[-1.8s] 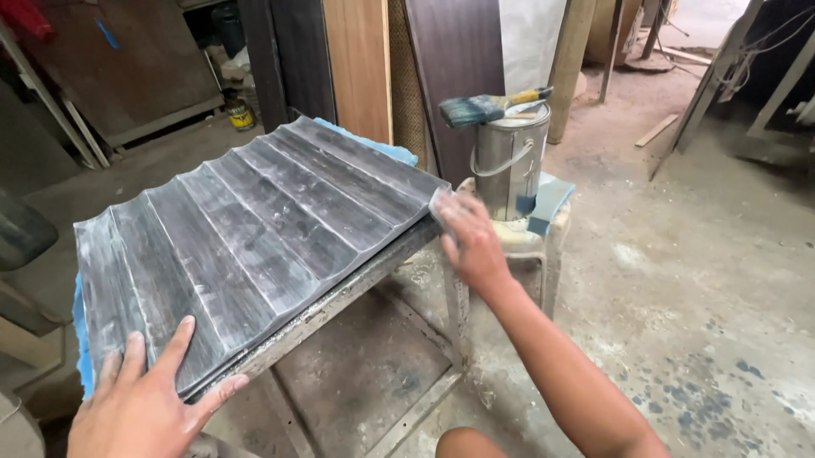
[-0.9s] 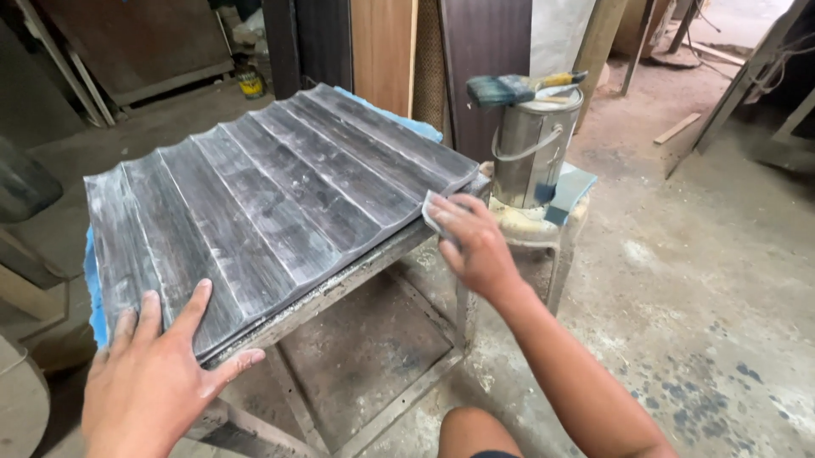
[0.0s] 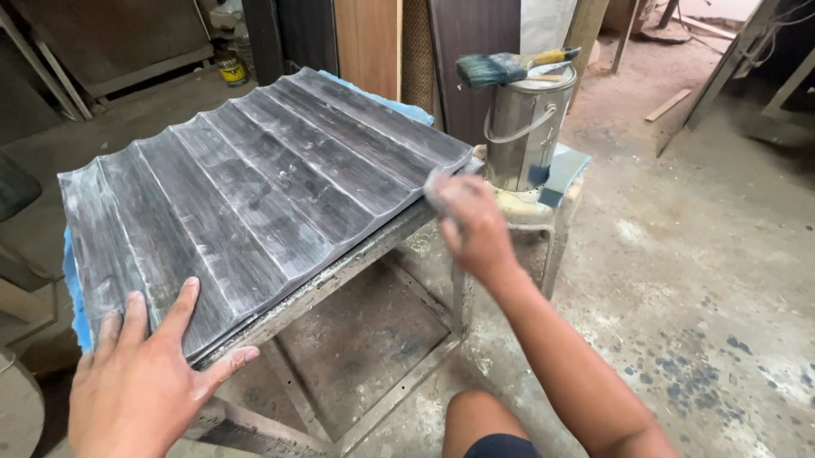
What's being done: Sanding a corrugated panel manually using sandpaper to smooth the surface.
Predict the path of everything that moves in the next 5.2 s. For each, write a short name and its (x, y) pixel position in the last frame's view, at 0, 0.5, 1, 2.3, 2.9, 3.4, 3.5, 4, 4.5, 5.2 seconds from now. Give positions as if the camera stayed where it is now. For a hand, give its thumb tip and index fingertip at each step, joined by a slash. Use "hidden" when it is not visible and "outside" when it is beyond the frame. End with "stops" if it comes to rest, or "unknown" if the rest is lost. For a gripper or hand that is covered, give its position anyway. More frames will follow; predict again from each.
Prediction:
folded gray sandpaper: (437, 191) (397, 223) (394, 227) (362, 254) (337, 276) (319, 287) (305, 296) (271, 318) (259, 324) (230, 348)
left hand: (253, 352)/(187, 280) (260, 348)/(188, 278) (260, 348)/(190, 278) (258, 348)/(190, 280) (259, 349)/(191, 281) (257, 348)/(191, 281) (259, 349)/(191, 281) (246, 354)/(189, 286) (245, 355)/(189, 286) (220, 383)/(153, 305)
right hand: (452, 211)/(432, 208) (415, 251)/(389, 219) (393, 246)/(389, 238) (383, 285)/(352, 251) (345, 298)/(321, 281) (338, 306)/(305, 290) (328, 320)/(290, 301) (297, 335)/(267, 329) (286, 342)/(250, 333) (254, 356)/(228, 353)

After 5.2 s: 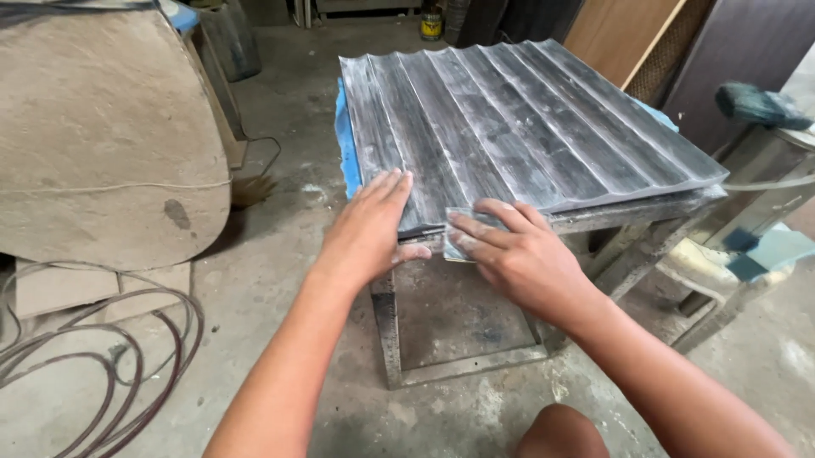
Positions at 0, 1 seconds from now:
folded gray sandpaper: (460, 235) (415, 240)
left hand: (428, 260)/(408, 177) (402, 265)/(386, 192)
right hand: (474, 251)/(456, 239) (430, 256)/(414, 247)

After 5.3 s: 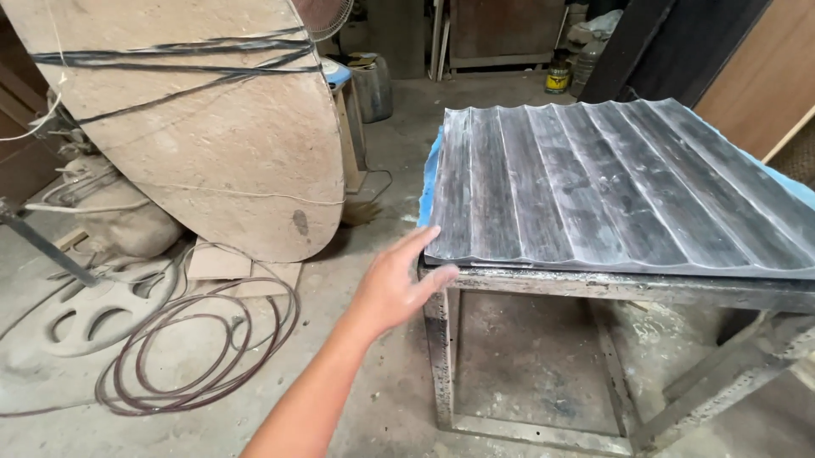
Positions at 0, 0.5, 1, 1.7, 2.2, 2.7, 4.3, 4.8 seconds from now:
folded gray sandpaper: hidden hidden hidden (422, 267) outside outside hidden (743, 258)
left hand: (458, 274)/(437, 226) (440, 277)/(420, 241) (438, 287)/(422, 254) (425, 275)/(417, 244) (438, 282)/(429, 246) (433, 264)/(419, 240) outside/(672, 391) (768, 257)/(726, 250)

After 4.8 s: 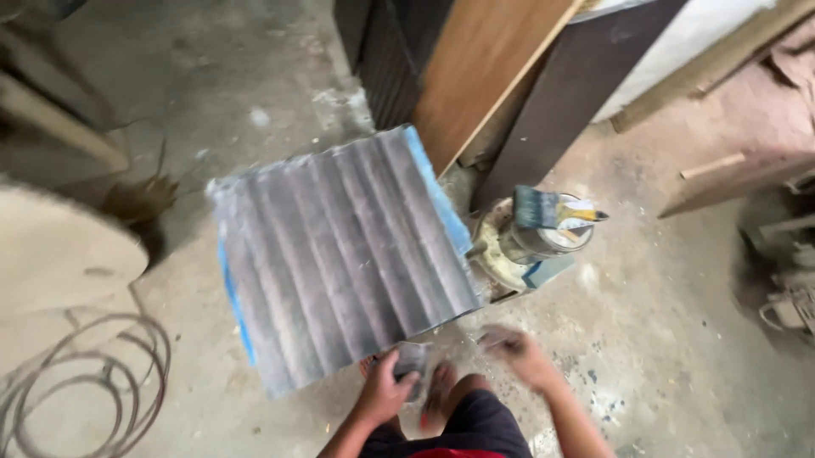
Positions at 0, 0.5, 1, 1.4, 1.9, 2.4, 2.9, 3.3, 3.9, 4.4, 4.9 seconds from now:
folded gray sandpaper: (410, 366) (468, 296) (433, 149) (409, 126) (400, 122) (242, 158) (191, 183) (206, 176) (410, 182) (508, 263) (465, 271)
left hand: (416, 372)/(407, 351) (470, 304)/(465, 298) (361, 257)/(322, 241) (341, 260)/(305, 245) (340, 256)/(305, 241) (335, 262)/(298, 247) (327, 267)/(284, 253) (325, 267)/(282, 253) (309, 280)/(283, 270) (263, 325)/(227, 329) (259, 324)/(247, 332)
right hand: (487, 348)/(478, 336) (496, 283)/(471, 265) (437, 162)/(427, 148) (407, 125)/(394, 116) (412, 124)/(404, 120) (262, 159)/(238, 165) (209, 175)/(200, 184) (222, 176)/(205, 184) (409, 184)/(405, 177) (514, 267)/(511, 246) (444, 240)/(455, 246)

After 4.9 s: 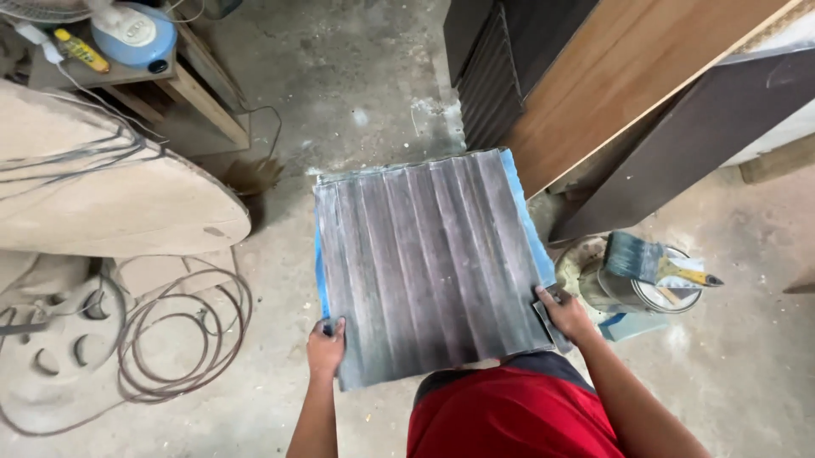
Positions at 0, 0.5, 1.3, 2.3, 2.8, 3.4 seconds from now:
dark corrugated panel: (430, 265) (430, 265) (456, 356) (405, 193) (395, 168) (387, 147)
folded gray sandpaper: (550, 318) (580, 314) (680, 446) (584, 232) (593, 221) (512, 257)
left hand: (346, 318)/(333, 321) (337, 331)/(339, 336) outside/(334, 423) (318, 160)/(288, 101) (397, 108)/(345, 112) (381, 117)/(333, 71)
right hand: (536, 283)/(544, 289) (564, 295)/(559, 295) (672, 399)/(646, 389) (587, 189)/(598, 149) (576, 228)/(592, 200) (510, 249)/(528, 220)

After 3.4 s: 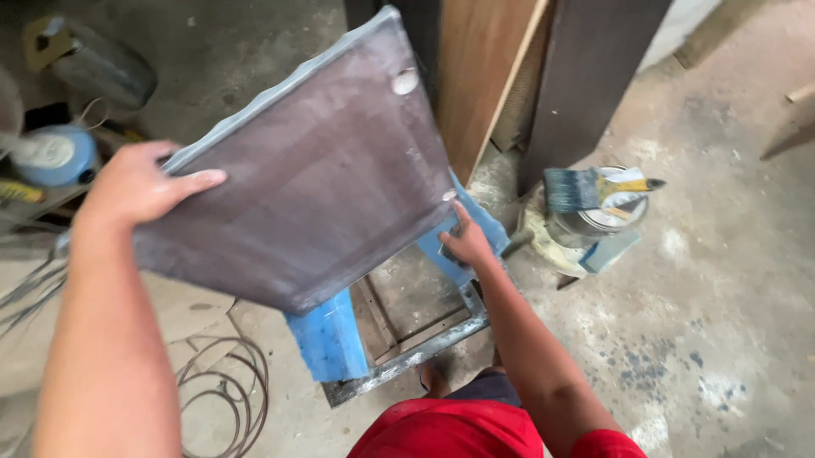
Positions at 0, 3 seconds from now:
dark corrugated panel: (293, 184) (595, 328)
left hand: (223, 177)/(173, 149) (459, 295)/(455, 275)
right hand: (443, 235)/(453, 202) outside

